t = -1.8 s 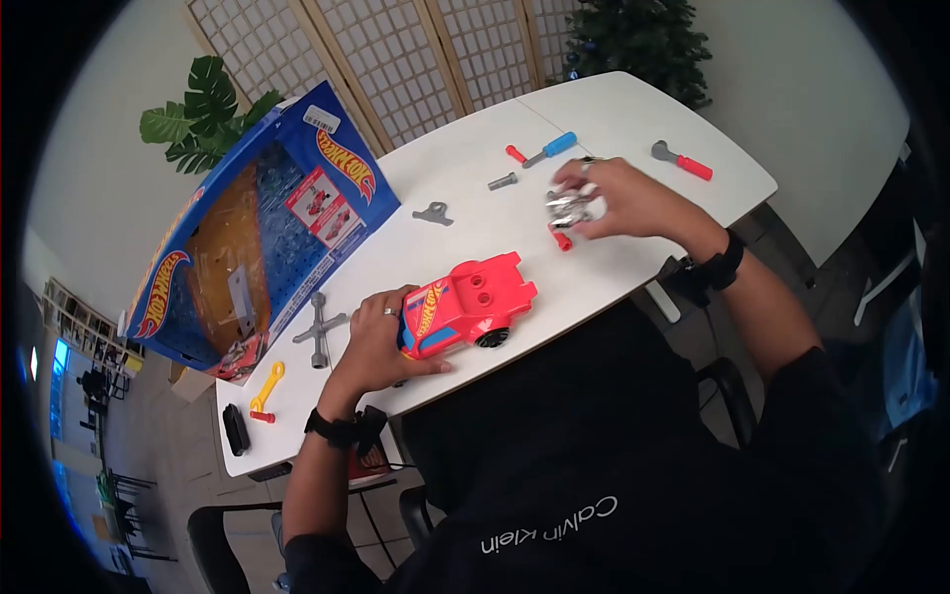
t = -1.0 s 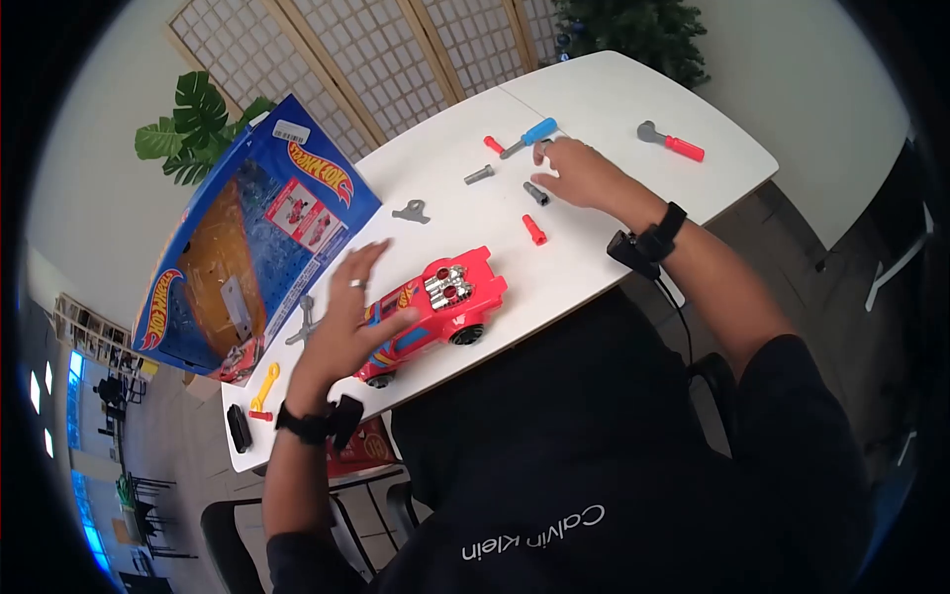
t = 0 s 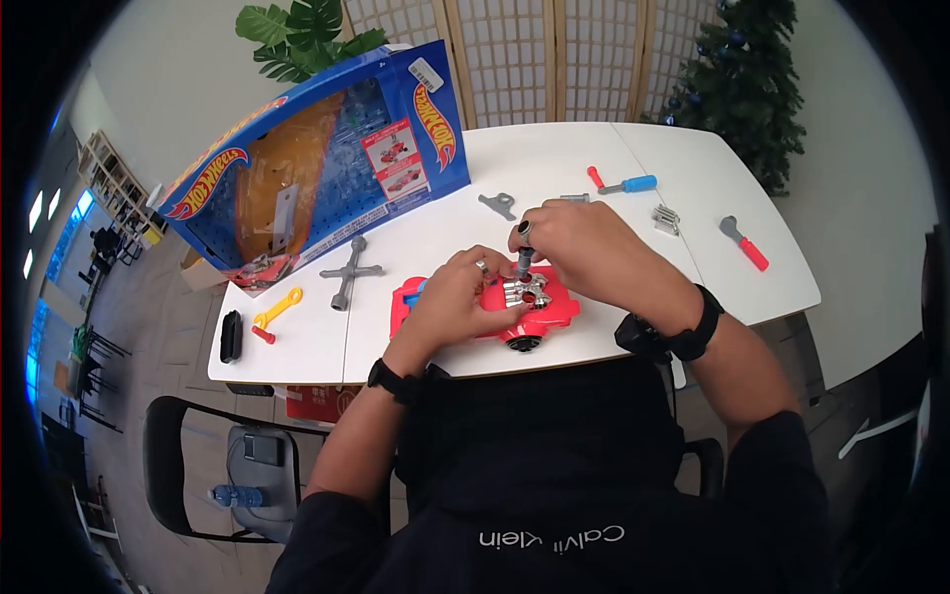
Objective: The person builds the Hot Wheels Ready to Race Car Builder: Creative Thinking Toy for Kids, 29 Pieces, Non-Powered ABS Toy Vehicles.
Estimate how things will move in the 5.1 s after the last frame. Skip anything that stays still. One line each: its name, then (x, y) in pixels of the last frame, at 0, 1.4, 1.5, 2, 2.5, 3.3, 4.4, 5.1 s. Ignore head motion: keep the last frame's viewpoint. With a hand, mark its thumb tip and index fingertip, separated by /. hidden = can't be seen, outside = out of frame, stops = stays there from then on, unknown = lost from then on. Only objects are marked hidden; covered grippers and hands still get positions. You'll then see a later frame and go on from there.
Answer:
gray plastic screw: (524, 263) (527, 277) (527, 278) hidden hidden hidden (540, 278) hidden
gray plastic screw: (574, 198) (574, 198) (574, 198) (574, 198) (574, 198) (574, 198) (573, 197) (542, 292)
right hand: (548, 251)/(525, 246) (532, 282)/(542, 256) (526, 284)/(530, 259) (551, 273)/(554, 267) (547, 280)/(560, 275) (559, 248)/(576, 242) (591, 205)/(591, 190) (564, 277)/(565, 276)

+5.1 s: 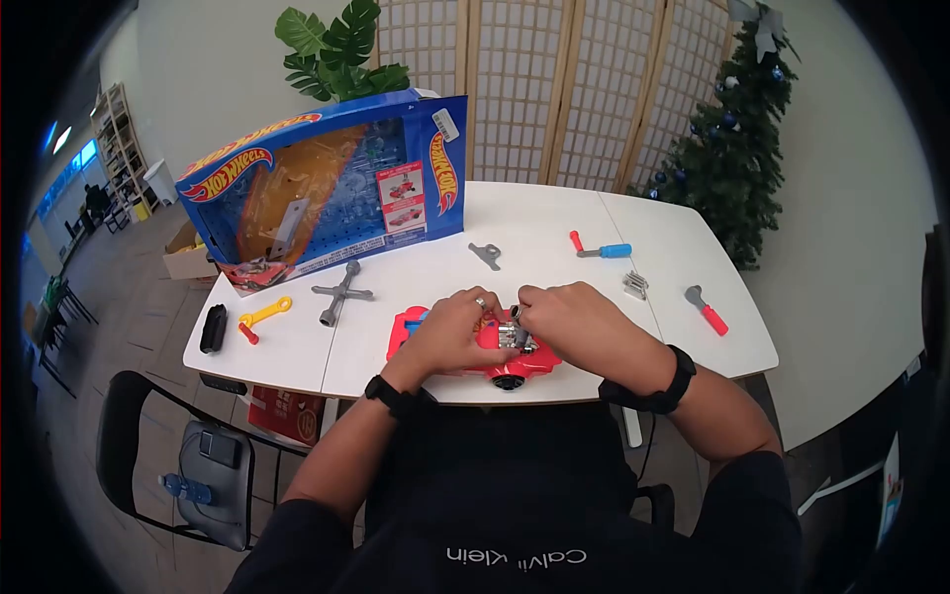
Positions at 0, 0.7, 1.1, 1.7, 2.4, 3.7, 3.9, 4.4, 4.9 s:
red toy car: (479, 342) (482, 344) (482, 343) (480, 344) (483, 345) (484, 344) (487, 342) (500, 328) (502, 321)
chrome engine block with two holes: (514, 336) (516, 336) (515, 337) (515, 337) (515, 340) (514, 336) (515, 335) (532, 316) (537, 312)
left hand: (513, 351)/(495, 318) (512, 352)/(496, 320) (513, 352)/(495, 321) (508, 350)/(494, 319) (510, 354)/(497, 323) (512, 359)/(501, 319) (515, 357)/(503, 317) (530, 341)/(517, 303) (531, 347)/(513, 277)
right hand: (541, 321)/(542, 320) (538, 328)/(531, 319) (542, 330)/(527, 322) (535, 335)/(531, 324) (528, 338)/(529, 330) (526, 343)/(534, 340) (532, 339)/(534, 335) (546, 321)/(546, 317) (544, 309)/(557, 312)

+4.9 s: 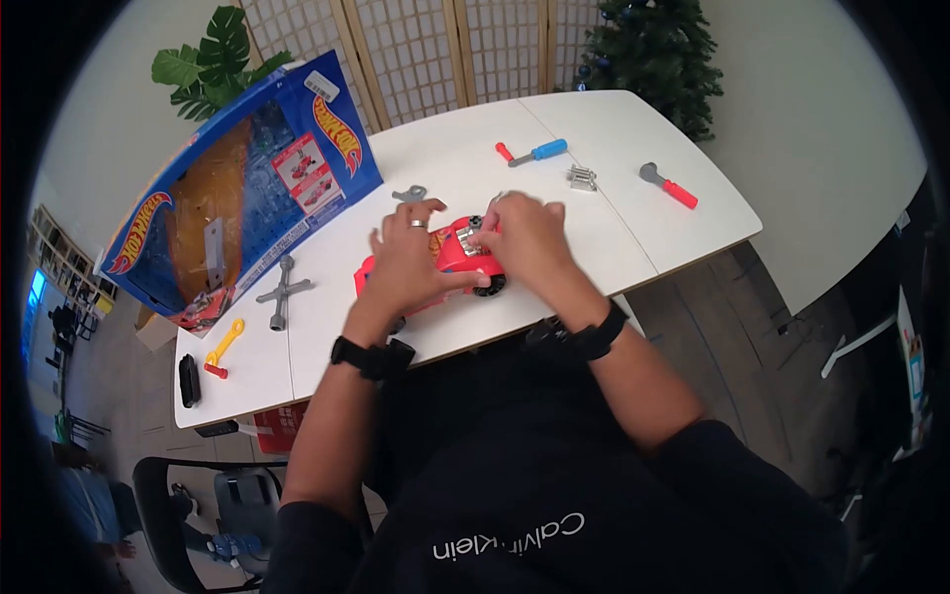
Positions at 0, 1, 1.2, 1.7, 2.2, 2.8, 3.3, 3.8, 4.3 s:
red toy car: (441, 260) (441, 268) (430, 283) (424, 282) (430, 273) (438, 267) stops
chrome exhaust pipes piece: (582, 178) (460, 212) (389, 268) (383, 282) stops
left hand: (478, 277)/(435, 209) (412, 337)/(367, 261) (414, 337)/(364, 267) (410, 338)/(355, 273) (409, 335)/(352, 268) (373, 346)/(331, 299) (325, 341)/(324, 318) (192, 385)/(179, 384) (191, 388)/(184, 391)
right hand: (478, 232)/(494, 230) (446, 185)/(447, 190) (374, 247)/(393, 237) (374, 277)/(374, 263) (377, 286)/(385, 272) (586, 264)/(584, 236) (603, 261)/(604, 225) (603, 249)/(604, 222) (605, 248)/(605, 225)

